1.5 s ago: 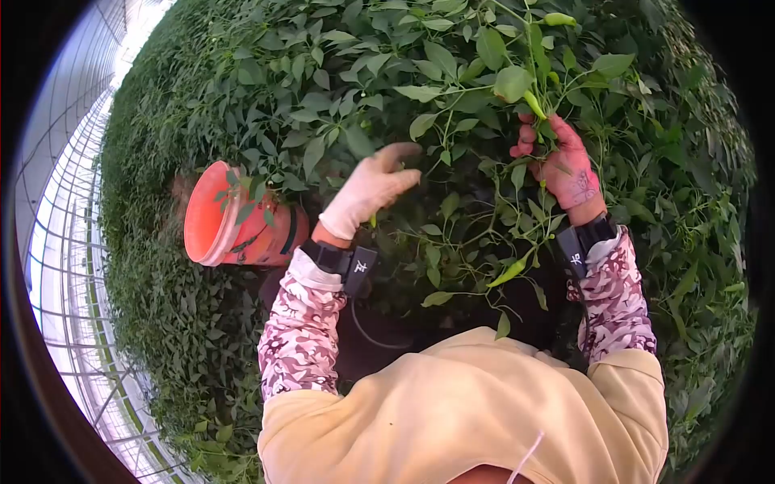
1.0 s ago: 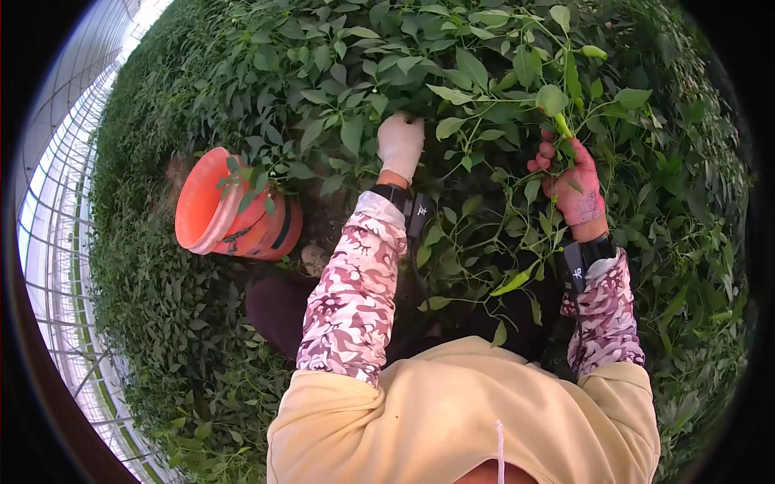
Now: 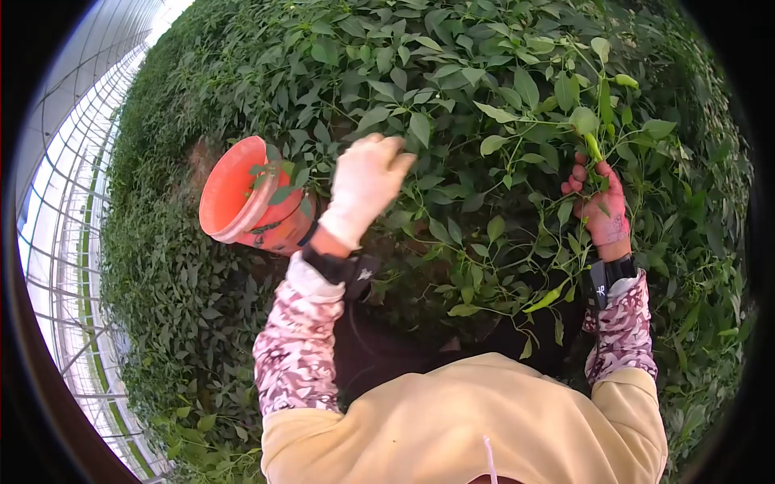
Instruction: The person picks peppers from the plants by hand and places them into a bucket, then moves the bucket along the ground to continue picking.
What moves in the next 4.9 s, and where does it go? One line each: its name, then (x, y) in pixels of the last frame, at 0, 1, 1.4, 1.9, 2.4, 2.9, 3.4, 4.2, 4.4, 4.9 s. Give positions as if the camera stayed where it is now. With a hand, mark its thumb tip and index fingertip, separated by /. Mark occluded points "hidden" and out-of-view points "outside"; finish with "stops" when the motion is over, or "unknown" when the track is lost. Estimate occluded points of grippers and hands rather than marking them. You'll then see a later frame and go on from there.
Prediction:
bunch of green peppers: hidden hidden hidden hidden hidden hidden hidden (324, 228) (321, 242) (298, 209)
leafy pepper branch: (581, 127) (598, 115) (593, 124) (438, 144) (438, 144) (438, 144) (438, 144) hidden hidden hidden
leafy pepper branch: hidden (443, 241) (443, 241) (406, 258) (391, 273) (412, 269) (401, 271) (441, 247) (478, 151) (430, 178)
left hand: (401, 151)/(385, 142) (361, 209)/(357, 209) (430, 269)/(436, 254) (431, 270)/(441, 256) (415, 295)/(422, 263) (406, 246)/(414, 243) (386, 234)/(381, 227) (326, 198)/(331, 198) (314, 211)/(319, 207) (278, 173)/(289, 166)
right hand: (600, 160)/(577, 155) (612, 152)/(591, 143) (605, 151)/(584, 147) (506, 214)/(502, 201) (440, 239)/(438, 235) (449, 234)/(455, 239) (447, 239)/(458, 243) (465, 182)/(463, 195) (489, 153)/(472, 152) (448, 187)/(438, 185)

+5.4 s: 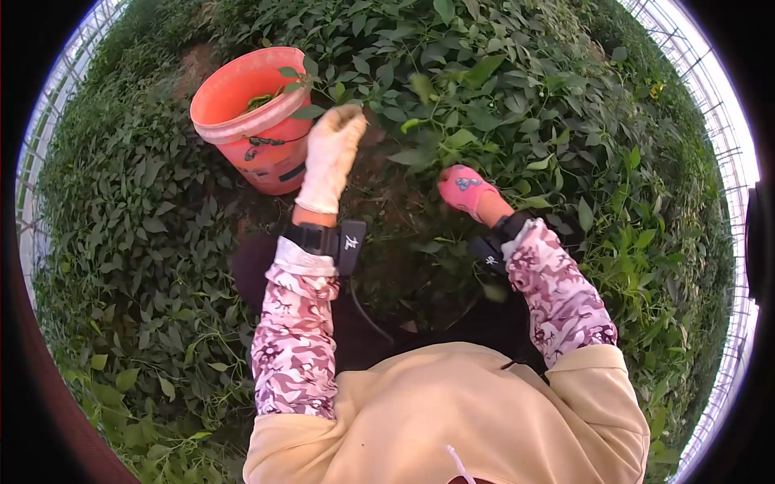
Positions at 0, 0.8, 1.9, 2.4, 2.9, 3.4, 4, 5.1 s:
flowering pepper plant: hidden (443, 98) (476, 105) (477, 115) (529, 116) (537, 169) (546, 159) (528, 162)
left hand: (364, 118)/(360, 107) (397, 168)/(396, 166) (457, 148)/(450, 150) (468, 166)/(462, 168) (285, 44)/(271, 37) (374, 74)/(374, 73) (524, 141)/(507, 129) (513, 88)/(502, 91)
right hand: (446, 193)/(445, 188) (473, 119)/(470, 114) (492, 145)/(492, 141) (484, 165)/(488, 154) (522, 160)/(518, 154) (554, 164)/(552, 146) (533, 159)/(527, 147) (549, 174)/(543, 158)

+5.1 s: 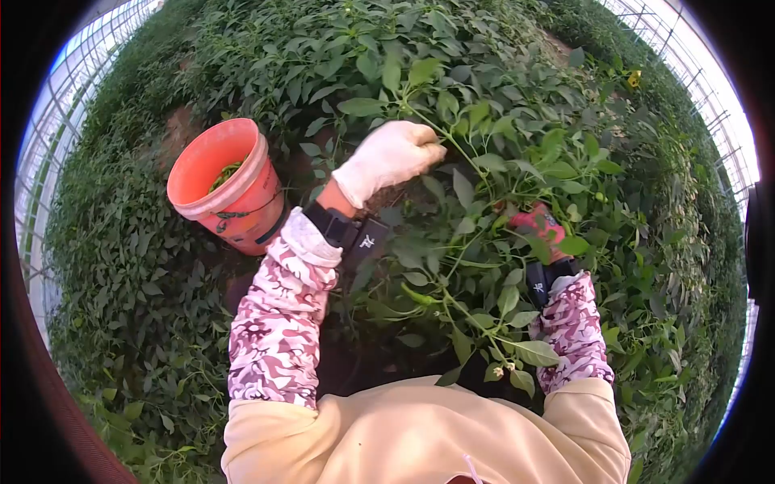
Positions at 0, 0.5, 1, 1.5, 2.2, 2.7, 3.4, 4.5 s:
flowering pepper plant: (490, 206) (504, 210) (501, 217) (502, 218) (498, 220) (509, 210) (509, 191) (543, 206)
left hand: (435, 144)/(428, 148) (378, 179)/(382, 173) (492, 202)/(479, 201) (377, 192)/(382, 183) (345, 162)/(348, 155) (461, 231)/(464, 204) (483, 222)/(489, 163) (461, 224)/(459, 222)
right hand: (514, 216)/(507, 198) (524, 209)/(522, 191) (515, 214)/(513, 197) (538, 190)/(520, 183) (521, 214)/(517, 197) (525, 197)/(524, 183) (614, 207)/(608, 175) (569, 169)/(559, 180)

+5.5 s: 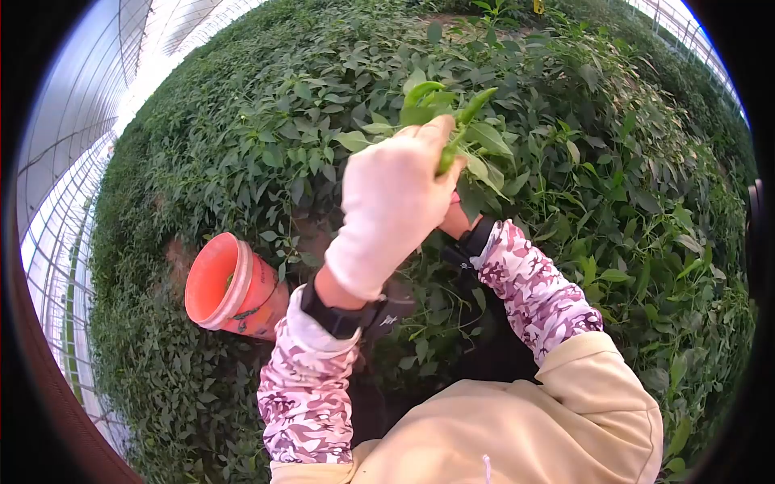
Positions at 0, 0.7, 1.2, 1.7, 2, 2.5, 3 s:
bunch of green peppers: (460, 125) (93, 249) hidden hidden hidden hidden hidden
small green pepper: hidden hidden hidden hidden (363, 186) (410, 193) hidden
flowering pepper plant: (448, 133) (438, 128) (480, 191) (481, 179) (484, 182) (479, 170) (483, 168)
left hand: (448, 159)/(433, 129) (93, 230)/(100, 219) (300, 240)/(302, 236) (430, 212)/(427, 213) (375, 188)/(378, 186) (411, 179)/(414, 179) (441, 176)/(440, 174)
right hand: (435, 153)/(411, 152) (426, 148)/(437, 149) (510, 152)/(500, 148) (528, 163)/(516, 156) (534, 168)/(518, 160) (511, 163)/(508, 163) (519, 167)/(510, 166)

